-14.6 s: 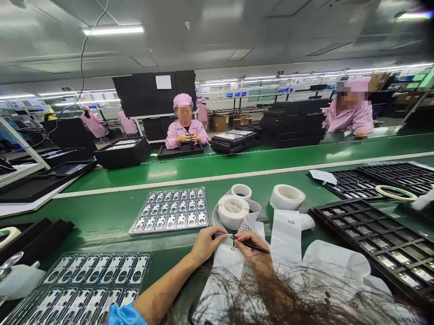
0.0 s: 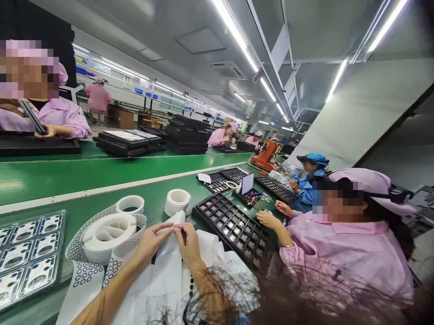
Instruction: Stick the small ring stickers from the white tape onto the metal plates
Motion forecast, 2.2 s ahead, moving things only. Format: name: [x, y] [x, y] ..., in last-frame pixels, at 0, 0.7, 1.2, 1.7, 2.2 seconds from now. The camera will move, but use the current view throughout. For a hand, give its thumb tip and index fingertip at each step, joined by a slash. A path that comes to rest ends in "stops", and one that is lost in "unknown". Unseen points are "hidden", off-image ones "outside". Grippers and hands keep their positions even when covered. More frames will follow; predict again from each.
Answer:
black tweezers: [184, 236] [185, 237] [195, 234] stops
right hand: [177, 229]/[173, 229] [178, 230]/[176, 231] [192, 225]/[184, 225] [180, 232]/[186, 232] [179, 233]/[184, 234]

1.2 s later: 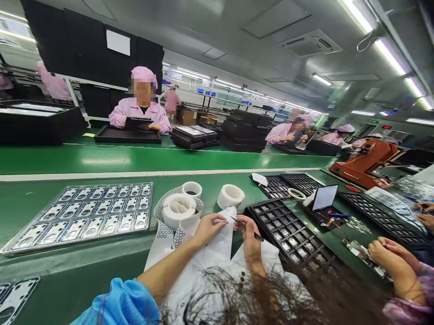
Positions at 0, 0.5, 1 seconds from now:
right hand: [248, 221]/[238, 219] [233, 224]/[238, 226] [232, 225]/[236, 227]

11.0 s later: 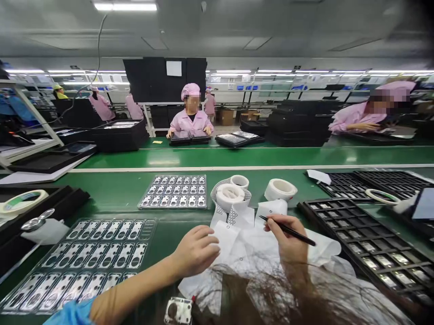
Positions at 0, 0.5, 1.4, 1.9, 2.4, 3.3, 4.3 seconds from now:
black tweezers: [289, 231] [252, 222] [259, 227] [259, 227] [260, 228] [264, 219] [256, 230]
white tape strip with rows of black ring stickers: [233, 217] [236, 215] [243, 216] [241, 215] [241, 213] [240, 209] [241, 210]
left hand: [217, 251]/[218, 251] [230, 212]/[232, 211] [240, 222]/[241, 213] [241, 225]/[243, 215] [240, 223]/[243, 214] [237, 219]/[240, 218] [238, 220]/[241, 219]
right hand: [268, 221]/[271, 221] [244, 216]/[242, 219] [249, 217]/[250, 220] [249, 218]/[249, 221] [250, 217]/[248, 221] [273, 221]/[263, 213] [244, 226]/[246, 228]

